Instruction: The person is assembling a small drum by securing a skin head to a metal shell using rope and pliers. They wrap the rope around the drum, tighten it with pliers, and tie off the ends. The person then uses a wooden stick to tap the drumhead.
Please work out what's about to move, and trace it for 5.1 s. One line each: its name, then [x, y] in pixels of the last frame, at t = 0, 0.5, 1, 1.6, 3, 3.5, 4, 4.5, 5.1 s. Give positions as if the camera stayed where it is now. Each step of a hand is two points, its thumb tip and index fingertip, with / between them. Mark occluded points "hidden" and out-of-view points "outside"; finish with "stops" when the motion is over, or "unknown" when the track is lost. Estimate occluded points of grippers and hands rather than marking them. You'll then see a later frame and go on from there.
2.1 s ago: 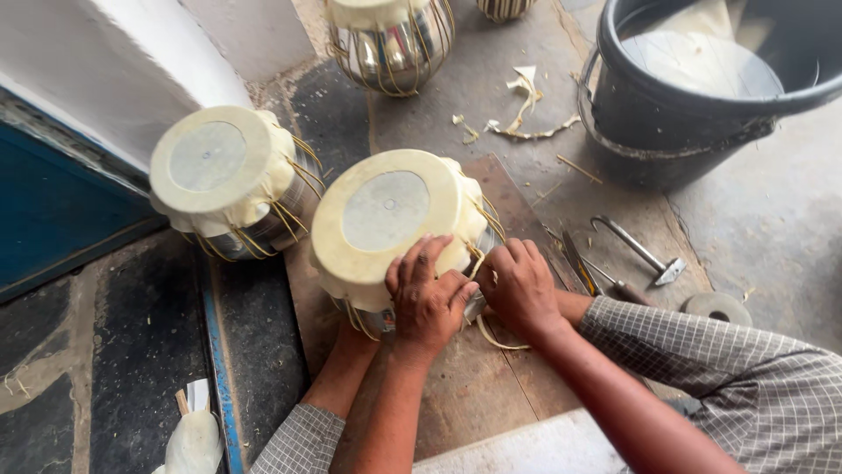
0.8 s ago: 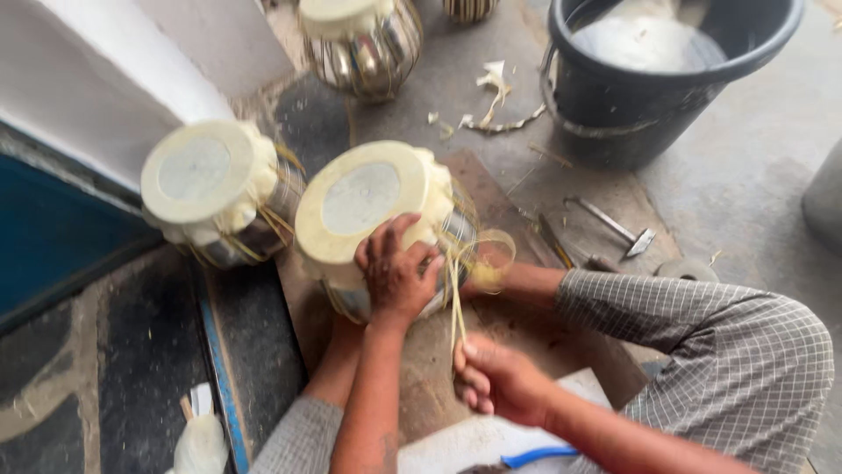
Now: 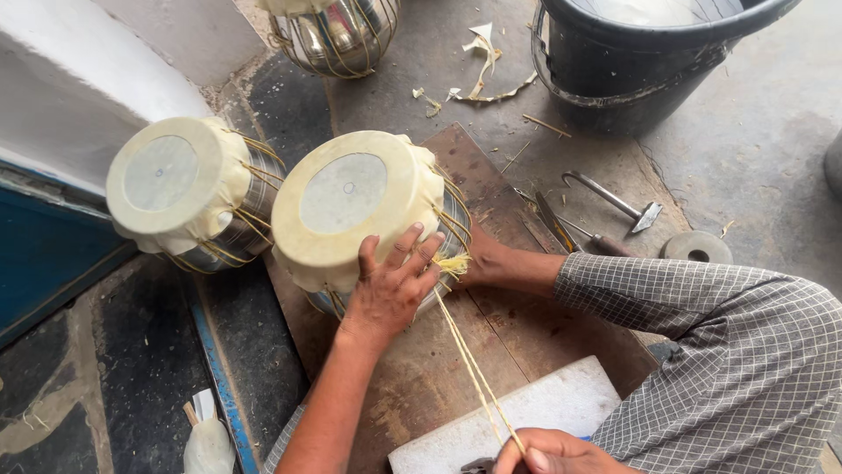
yellow lacing rope: [460, 342] [518, 286] [476, 277] [457, 253] [454, 247] [450, 283] [458, 285] [461, 227] [457, 233]
left hand: [423, 279]/[431, 271] [441, 272]/[449, 271] [430, 265]/[445, 250] [430, 269]/[435, 253] [431, 282]/[426, 254] [428, 273]/[419, 261] [437, 280]/[429, 246] [448, 270]/[442, 240] [451, 279]/[445, 247]
right hand: [530, 446]/[505, 473] [643, 304]/[610, 306] [496, 178]/[486, 166] [449, 189]/[445, 180] [473, 302]/[473, 295] [452, 404]/[464, 376] [487, 380]/[490, 363] [477, 176]/[470, 175] [453, 207]/[455, 198]

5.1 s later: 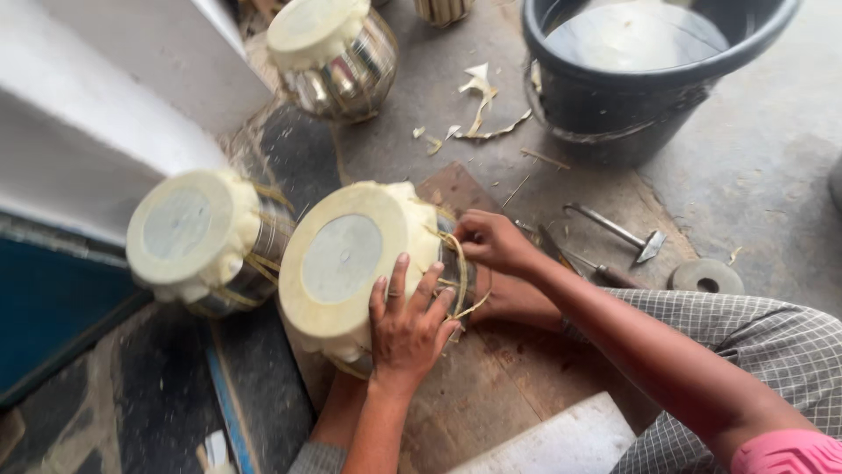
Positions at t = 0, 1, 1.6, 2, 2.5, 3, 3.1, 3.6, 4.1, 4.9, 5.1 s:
yellow lacing rope: [460, 274] [460, 334] [426, 305] hidden hidden hidden hidden [379, 366] [398, 332] [360, 372] [346, 416]
left hand: [455, 323]/[447, 292] [456, 318]/[441, 286] [459, 308]/[446, 287] [461, 303]/[457, 300] [464, 313]/[449, 295] [478, 304]/[468, 284] [477, 310]/[468, 288] [469, 316]/[457, 290] [473, 313]/[461, 286] [466, 310]/[462, 300] [471, 312]/[463, 300]
right hand: [455, 249]/[456, 239] [486, 306]/[489, 288] [455, 234]/[459, 227] [466, 246]/[463, 230] unknown

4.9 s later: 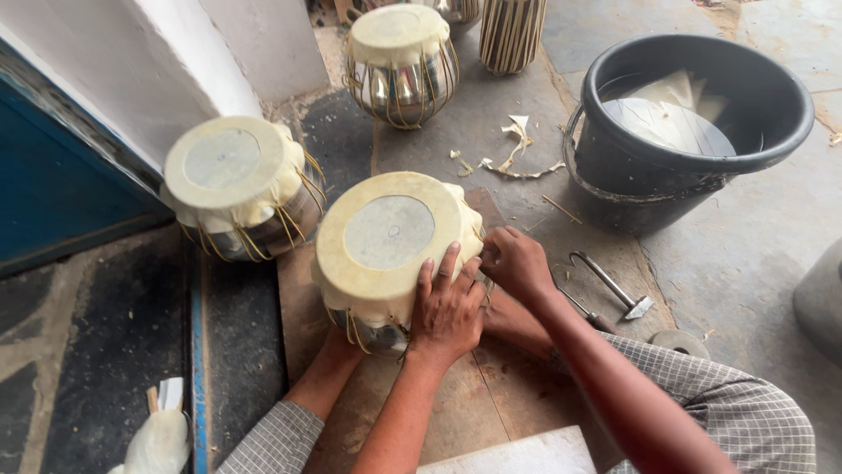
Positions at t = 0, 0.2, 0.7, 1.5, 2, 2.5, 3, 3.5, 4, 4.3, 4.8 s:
yellow lacing rope: [483, 257] [485, 272] [489, 273] [481, 279] [470, 284] [451, 321] stops
left hand: [474, 305]/[474, 295] [478, 308]/[474, 295] [476, 305]/[477, 288] [481, 303]/[477, 295] [482, 322]/[477, 313] [426, 321]/[383, 247] [450, 254]/[414, 207] [526, 337]/[531, 313] [438, 276]/[391, 206] [425, 294]/[382, 234] [419, 283]/[381, 222]
right hand: [487, 255]/[488, 248] [488, 263]/[485, 255] [508, 276]/[510, 271] [493, 265]/[495, 259] [492, 267]/[498, 261] [510, 282]/[515, 286] [512, 334]/[522, 340] [510, 371]/[513, 368] [490, 434]/[484, 423] outside [466, 464]/[465, 430]

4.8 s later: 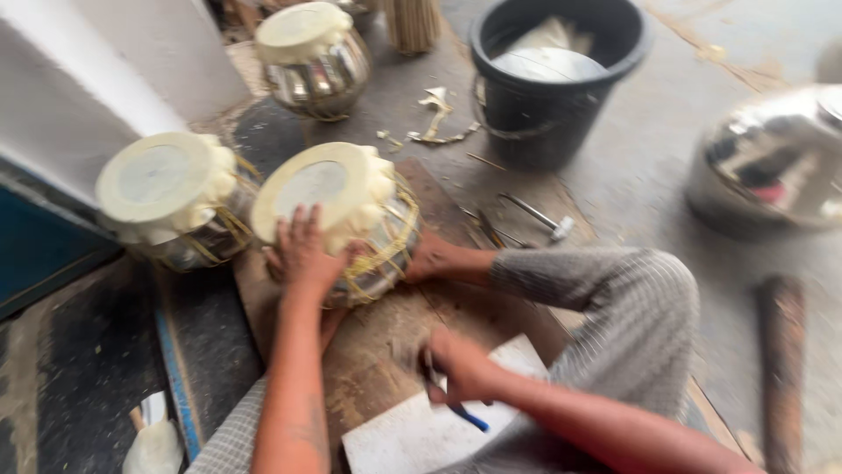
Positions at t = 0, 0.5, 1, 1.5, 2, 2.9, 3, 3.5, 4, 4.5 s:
metal drum with cream skin head: [335, 221] [327, 216] [322, 223] [344, 236] [333, 239] [345, 233] stops
blue-handled pliers: [445, 392] [793, 288] [698, 339] [634, 373] stops
thin yellow wooden stick: hidden hidden hidden [575, 300] [558, 305] [423, 285] [435, 288] [428, 297] stops
left hand: [362, 250]/[315, 203] [334, 235]/[291, 193] [337, 239]/[293, 198] [372, 306]/[333, 259] [382, 318]/[334, 271] [313, 262]/[296, 243] [324, 267]/[309, 247] [371, 280]/[358, 259] stops
right hand: [432, 392]/[426, 364] [778, 252]/[775, 227] [604, 345]/[602, 327] [608, 292]/[605, 281] [579, 309]/[577, 303] [400, 287]/[397, 277] [406, 286]/[407, 275] [400, 295]/[404, 283] stops

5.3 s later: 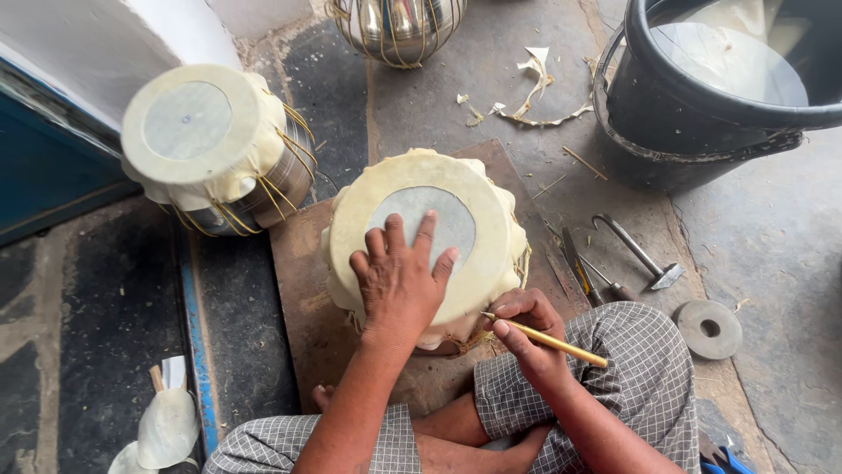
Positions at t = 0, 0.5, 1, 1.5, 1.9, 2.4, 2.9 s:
metal drum with cream skin head: [425, 248] [432, 245] [431, 257] [411, 266] [393, 277] [403, 278] [450, 330]
thin yellow wooden stick: [550, 341] [635, 333] [556, 275] [543, 284] [537, 301] [537, 301] hidden
left hand: [454, 254]/[423, 217] [472, 285]/[445, 239] [410, 282]/[353, 241] [354, 246]/[346, 176] [341, 276]/[268, 246] [331, 261]/[314, 223] [396, 323]/[388, 289]
right hand: [501, 326]/[505, 316] [557, 333]/[563, 331] [579, 298]/[575, 293] [565, 308]/[561, 295] [528, 234]/[532, 231] [487, 359]/[494, 313] [516, 326]/[537, 271]

